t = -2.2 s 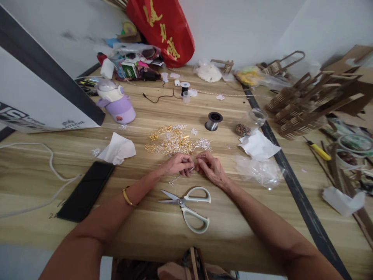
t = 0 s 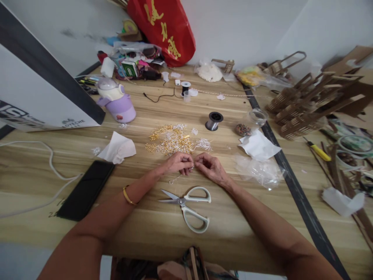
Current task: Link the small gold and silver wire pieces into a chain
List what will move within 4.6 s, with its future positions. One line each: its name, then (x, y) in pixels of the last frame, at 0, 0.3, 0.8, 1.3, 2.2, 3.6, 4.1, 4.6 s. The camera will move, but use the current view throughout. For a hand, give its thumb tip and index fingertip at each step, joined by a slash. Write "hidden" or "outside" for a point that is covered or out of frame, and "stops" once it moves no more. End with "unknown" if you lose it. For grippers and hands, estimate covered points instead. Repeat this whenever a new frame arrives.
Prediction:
right hand: (195, 164)/(195, 164) (196, 163)/(197, 166) (197, 163)/(196, 165) (196, 164)/(196, 165) (199, 160)/(199, 163) stops

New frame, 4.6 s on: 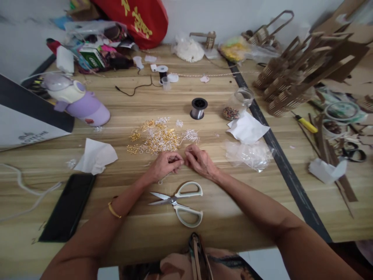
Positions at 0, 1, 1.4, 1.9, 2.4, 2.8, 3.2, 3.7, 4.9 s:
thin gold and silver chain: (171, 173) (171, 173) (170, 173) (169, 173) (180, 163) (182, 162) (183, 161) (183, 161) (167, 174)
right hand: (186, 154)/(186, 155) (187, 153)/(187, 154) (186, 154)/(187, 155) (186, 153)/(187, 155) (186, 153)/(187, 155) (185, 154)/(187, 156) (185, 154)/(187, 156) (185, 154)/(187, 156) (191, 151)/(193, 151)

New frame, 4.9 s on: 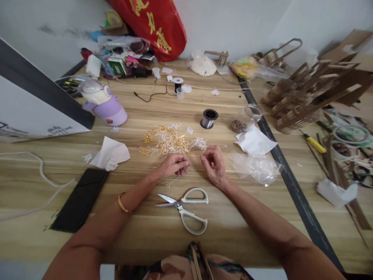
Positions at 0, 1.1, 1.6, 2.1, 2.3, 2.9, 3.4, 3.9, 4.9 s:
right hand: (202, 157)/(204, 158) (197, 162)/(194, 160) (195, 164)/(191, 158) (193, 169)/(187, 163) (195, 165)/(192, 162) (193, 164)/(190, 163) (193, 164)/(190, 165) (193, 165)/(191, 165) (198, 159)/(196, 156)

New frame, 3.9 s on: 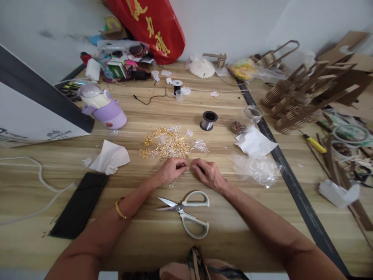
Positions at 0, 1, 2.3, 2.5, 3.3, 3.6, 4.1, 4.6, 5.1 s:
thin gold and silver chain: (178, 177) (176, 178) (176, 177) (177, 177) (178, 177) (179, 177) (184, 175) (186, 172) (186, 171)
left hand: (188, 168)/(188, 171) (189, 171)/(187, 173) (190, 167)/(186, 169) (190, 168)/(186, 170) (191, 169)/(189, 172) (192, 170)/(189, 173) (189, 178)/(189, 175) (188, 180)/(186, 178) (182, 181)/(183, 173)
right hand: (193, 167)/(191, 168) (198, 161)/(196, 159) (188, 173)/(190, 169) (188, 173)/(191, 170) (191, 167)/(187, 164) (191, 167)/(187, 167) (194, 162)/(193, 164) stops

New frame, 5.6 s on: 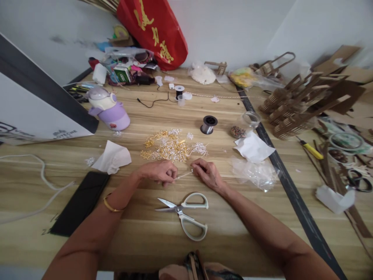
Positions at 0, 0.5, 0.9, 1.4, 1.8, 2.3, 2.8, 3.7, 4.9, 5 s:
thin gold and silver chain: (182, 176) (181, 182) stops
left hand: (174, 184)/(171, 184) (172, 192)/(166, 195) (190, 174)/(184, 172) (190, 173)/(186, 174) (188, 172)/(183, 176) (187, 169)/(182, 174) (186, 168)/(182, 172) (173, 155)/(173, 151) (173, 150)/(172, 148) (173, 149)/(172, 148)
right hand: (194, 166)/(191, 169) (189, 174)/(187, 176) (189, 174)/(187, 176) (189, 174)/(189, 177) (188, 176)/(186, 176) (189, 174)/(188, 175) stops

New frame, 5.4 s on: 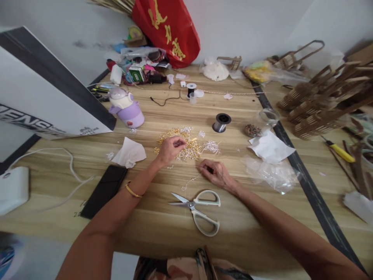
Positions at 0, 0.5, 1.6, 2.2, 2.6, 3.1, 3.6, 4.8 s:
small wire piece: hidden hidden hidden (195, 159) (198, 159) (199, 161) (201, 163) (201, 163)
left hand: (187, 147)/(187, 146) (188, 151)/(191, 152) (170, 166)/(171, 168) (195, 161)/(193, 161) (199, 162)/(196, 160) (201, 163)/(197, 161) (202, 166)/(201, 162) (200, 166)/(202, 160)

